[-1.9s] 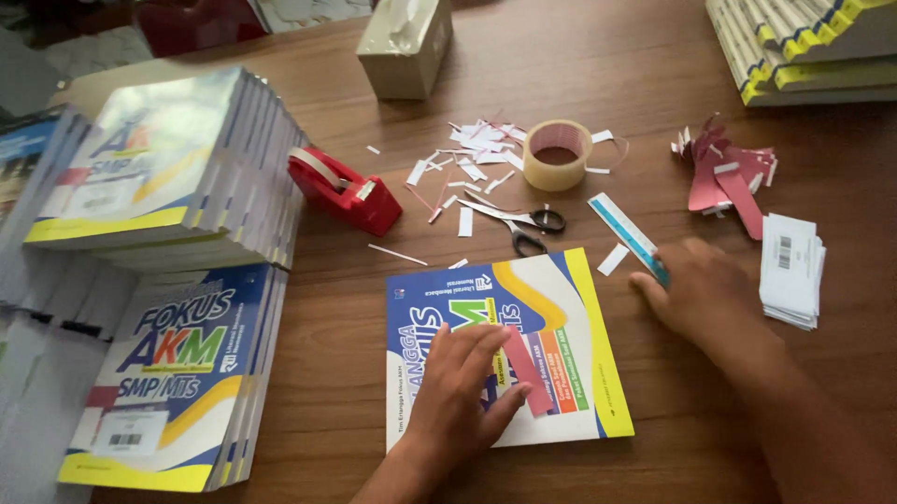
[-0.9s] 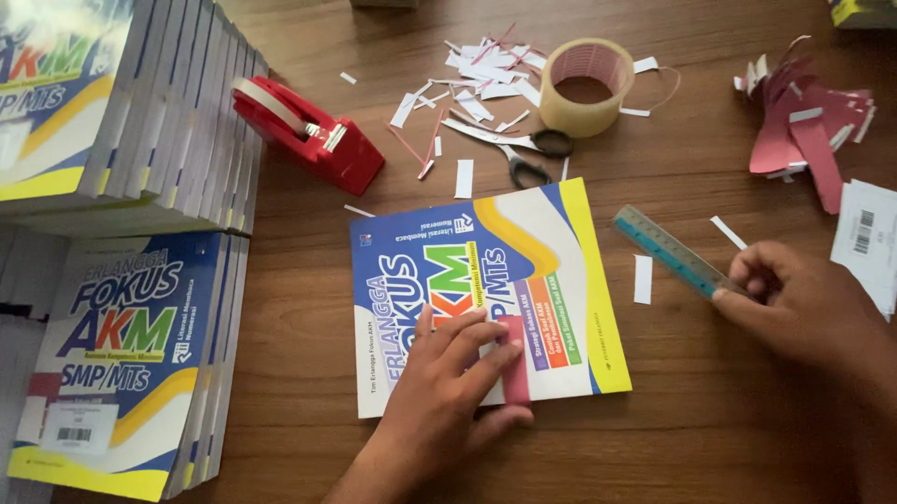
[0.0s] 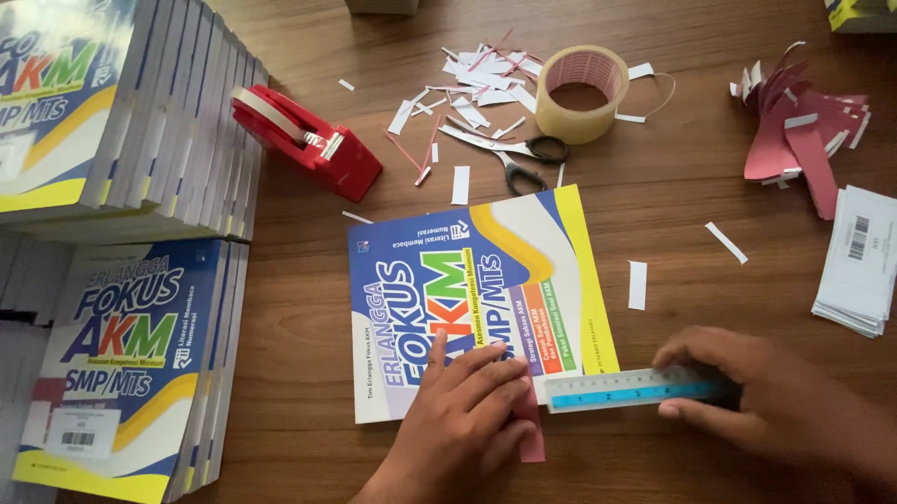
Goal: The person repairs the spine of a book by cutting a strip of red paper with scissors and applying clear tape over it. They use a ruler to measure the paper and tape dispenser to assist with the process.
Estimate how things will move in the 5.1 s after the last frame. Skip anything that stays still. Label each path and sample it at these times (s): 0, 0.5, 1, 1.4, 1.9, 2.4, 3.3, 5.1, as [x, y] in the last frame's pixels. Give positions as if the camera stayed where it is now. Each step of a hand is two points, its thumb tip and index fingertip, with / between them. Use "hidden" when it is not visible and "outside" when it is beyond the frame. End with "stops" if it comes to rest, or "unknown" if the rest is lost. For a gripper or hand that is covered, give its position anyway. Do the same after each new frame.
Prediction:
metal ruler with blue stripe: [638, 386] [619, 388] [618, 388] [618, 387] [616, 388] [616, 388] [637, 362] hidden
right hand: [670, 411]/[661, 374] [650, 412]/[638, 374] [645, 413]/[626, 376] [646, 409]/[626, 374] [645, 407]/[628, 375] [642, 412]/[628, 377] [667, 384]/[655, 351] [313, 138]/[333, 155]

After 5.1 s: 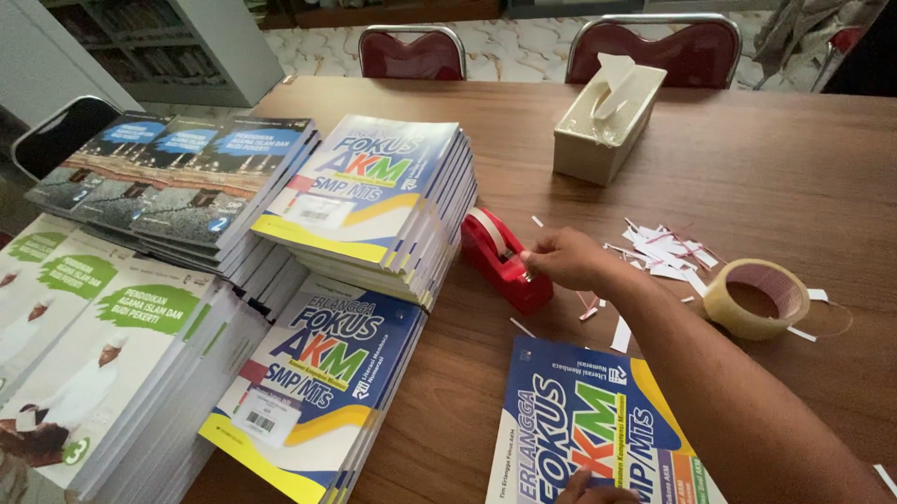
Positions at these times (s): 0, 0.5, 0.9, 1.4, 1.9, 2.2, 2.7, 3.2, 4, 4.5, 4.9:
small piece of clear tape: hidden hidden hidden hidden [549, 263] [556, 268] [582, 372] outside outside outside outside
right hand: [526, 261]/[532, 276] [523, 266]/[523, 262] [533, 264]/[541, 250] [544, 273]/[544, 262] [543, 280]/[543, 257] [546, 289]/[556, 266] [608, 382]/[598, 368] outside outside outside outside

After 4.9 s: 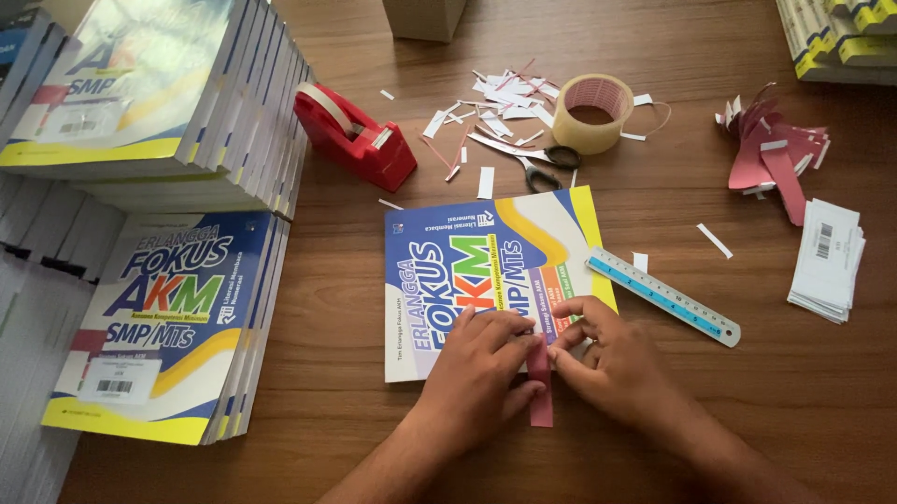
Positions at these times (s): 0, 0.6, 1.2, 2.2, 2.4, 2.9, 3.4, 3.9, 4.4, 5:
metal ruler with blue stripe: [662, 297] [662, 297] [662, 297] [679, 251] [691, 278] stops
wide roll of clear tape: [591, 113] [591, 113] [591, 113] [591, 113] [591, 113] [587, 97] [540, 288] [558, 309] [555, 317] [563, 328]
left hand: [534, 387]/[538, 340] [533, 385]/[537, 341] [536, 388]/[539, 338] [520, 380]/[507, 302] [524, 375]/[506, 296] [521, 345]/[501, 295] [550, 358]/[518, 231] [576, 379]/[529, 282] [565, 394]/[528, 277] [560, 358]/[531, 308]
right hand: [559, 360]/[554, 317] [554, 360]/[542, 326] [554, 349]/[565, 318] [655, 262]/[671, 236] [621, 181]/[631, 145] [593, 140]/[596, 136] [576, 348]/[557, 327] [582, 364]/[568, 351] [580, 379]/[564, 354] [583, 381]/[563, 353]

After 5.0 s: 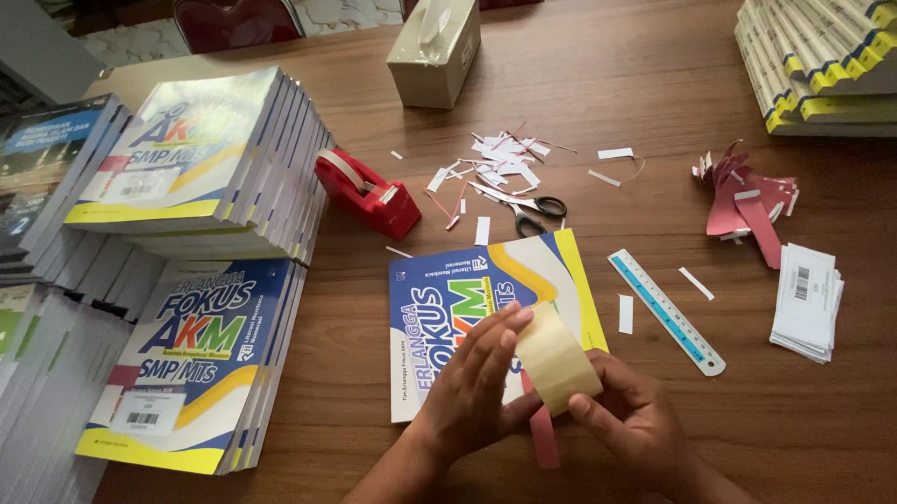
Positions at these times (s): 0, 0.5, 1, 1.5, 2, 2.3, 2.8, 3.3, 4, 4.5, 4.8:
wide roll of clear tape: [555, 358] [545, 352] [553, 336] [568, 333] [570, 334] [575, 338] [576, 341] [584, 346] [594, 350] stops
left hand: [553, 386]/[518, 338] [548, 390]/[492, 311] [555, 390]/[559, 369] [544, 369]/[541, 338] [542, 367]/[538, 352] [543, 370]/[540, 358] [538, 370]/[533, 349] [537, 368]/[536, 359] [548, 373]/[536, 358] [547, 372]/[538, 364] [545, 374]/[541, 364]
right hand: [574, 407]/[556, 382] [573, 411]/[557, 381] [575, 395]/[566, 362] [578, 397]/[577, 357] [577, 400]/[574, 360] [582, 396]/[582, 358] [573, 399]/[583, 357] [570, 400]/[579, 371] [575, 410]/[589, 390] stops

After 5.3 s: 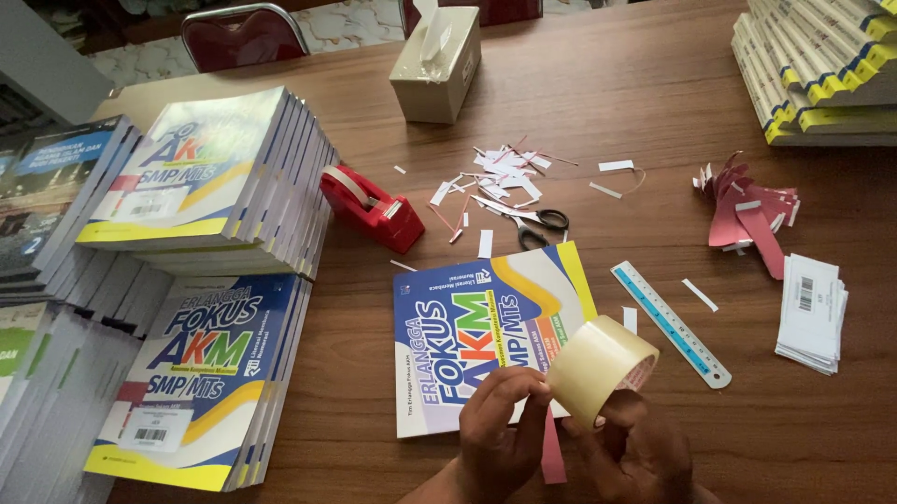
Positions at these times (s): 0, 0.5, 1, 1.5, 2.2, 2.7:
wide roll of clear tape: [601, 370] [590, 356] [583, 362] [573, 355] [571, 357] [563, 385]
left hand: [550, 391]/[543, 390] [546, 385]/[536, 379] [535, 386]/[533, 383] [544, 393]/[530, 383] [536, 372]/[532, 374] [532, 392]/[528, 394]
right hand: [568, 435]/[563, 402] [579, 414]/[598, 394] [576, 421]/[589, 405] [577, 408]/[589, 375] [564, 423]/[569, 386] [555, 426]/[567, 407]

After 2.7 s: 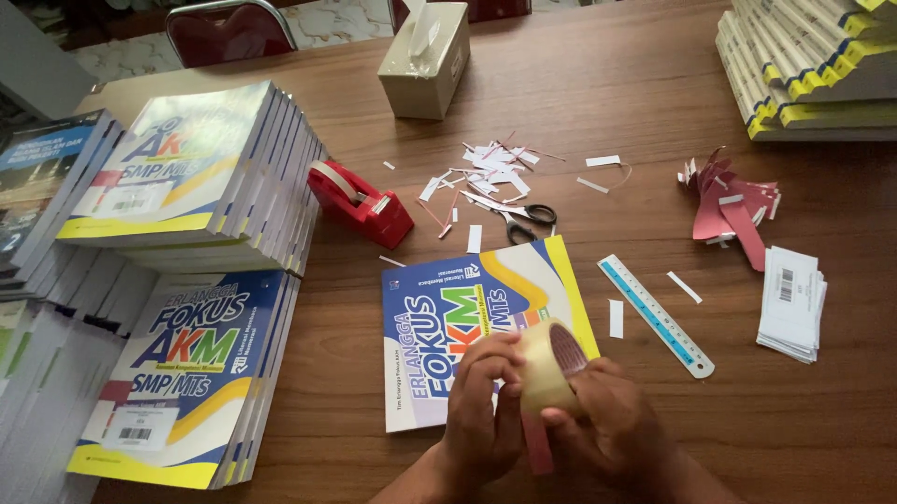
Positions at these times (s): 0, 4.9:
left hand: [521, 381]/[518, 383] [519, 445]/[548, 380]

